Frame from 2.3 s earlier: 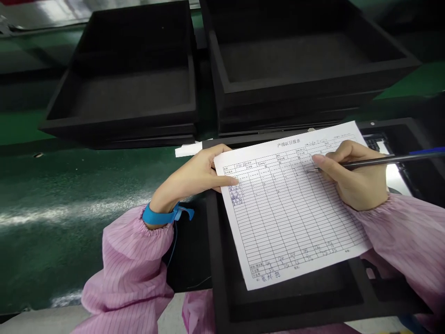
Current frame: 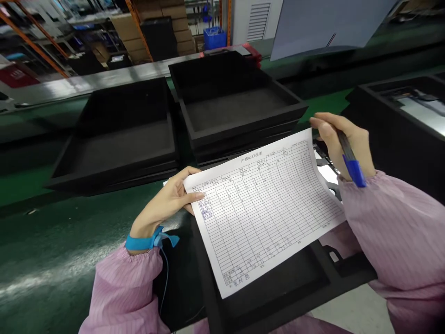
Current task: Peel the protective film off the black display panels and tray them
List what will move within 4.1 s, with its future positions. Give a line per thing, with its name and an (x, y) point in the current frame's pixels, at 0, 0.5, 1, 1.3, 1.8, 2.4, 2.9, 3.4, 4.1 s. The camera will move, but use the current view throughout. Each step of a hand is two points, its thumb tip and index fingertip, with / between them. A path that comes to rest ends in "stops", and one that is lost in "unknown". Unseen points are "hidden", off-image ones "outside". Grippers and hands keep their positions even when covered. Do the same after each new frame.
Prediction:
white printed paper form: (261, 209) outside hidden hidden hidden hidden hidden hidden hidden
pen with blue cap: (350, 158) outside hidden hidden (174, 216) (278, 189) (273, 194) (185, 211) (154, 227)
yellow sticker sheet: hidden (249, 235) (249, 235) (249, 235) (249, 235) (249, 235) (258, 228) (137, 249) (144, 250)
black display panel with silver back: (328, 176) (328, 176) (328, 176) (328, 176) (328, 176) (328, 176) (328, 176) (328, 176) (338, 214)
left hand: (208, 193)/(204, 179) (88, 176)/(100, 135) (100, 174)/(121, 152) (129, 171)/(137, 162) (144, 187)/(145, 185) (234, 217)/(223, 214) (244, 205)/(227, 178) (158, 215)/(161, 200) (183, 240)/(182, 220)

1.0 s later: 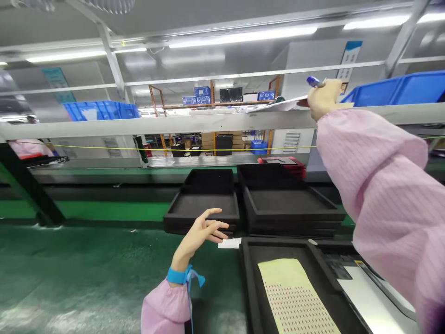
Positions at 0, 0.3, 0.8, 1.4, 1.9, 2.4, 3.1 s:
pen with blue cap: (316, 83) (297, 158) (234, 274) (328, 272) (325, 277) (257, 263) (224, 274)
yellow sticker sheet: (296, 302) (296, 302) (296, 302) (296, 302) (315, 328) (210, 287) (214, 292)
black display panel with silver back: (379, 302) (379, 302) (379, 302) (379, 302) (379, 302) (379, 302) outside
left hand: (224, 221)/(221, 212) (221, 224)/(219, 219) (211, 240)/(208, 239) (286, 305)/(274, 296) (296, 295)/(278, 257) (223, 266)/(226, 255) (244, 299)/(240, 281)
right hand: (317, 74)/(314, 79) (280, 117)/(277, 117) (220, 257)/(223, 253) (295, 255)/(296, 254) (295, 253)/(304, 258) (247, 249)/(243, 247) (317, 261)/(318, 256)

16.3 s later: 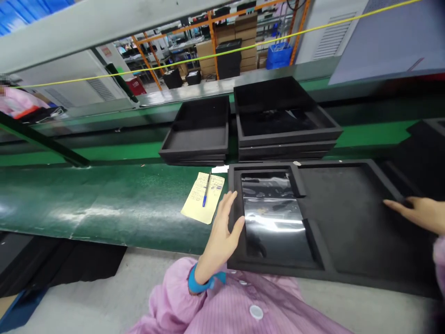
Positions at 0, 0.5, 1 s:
black two-compartment foam tray: (309, 221) (251, 211) (131, 208)
black display panel with silver back: (275, 216) (209, 207) (106, 203)
left hand: (241, 215)/(234, 192) (154, 227)/(157, 211) (94, 222)/(110, 218)

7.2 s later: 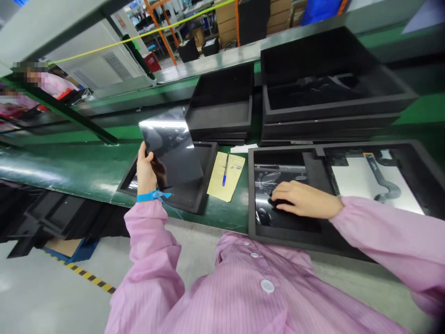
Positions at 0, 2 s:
black display panel with silver back: (171, 148) (186, 174)
black display panel with silver back: (375, 186) (333, 210)
left hand: (153, 155)/(144, 139) (293, 185)/(288, 156)
right hand: (279, 203)/(278, 201) (389, 124)/(364, 148)

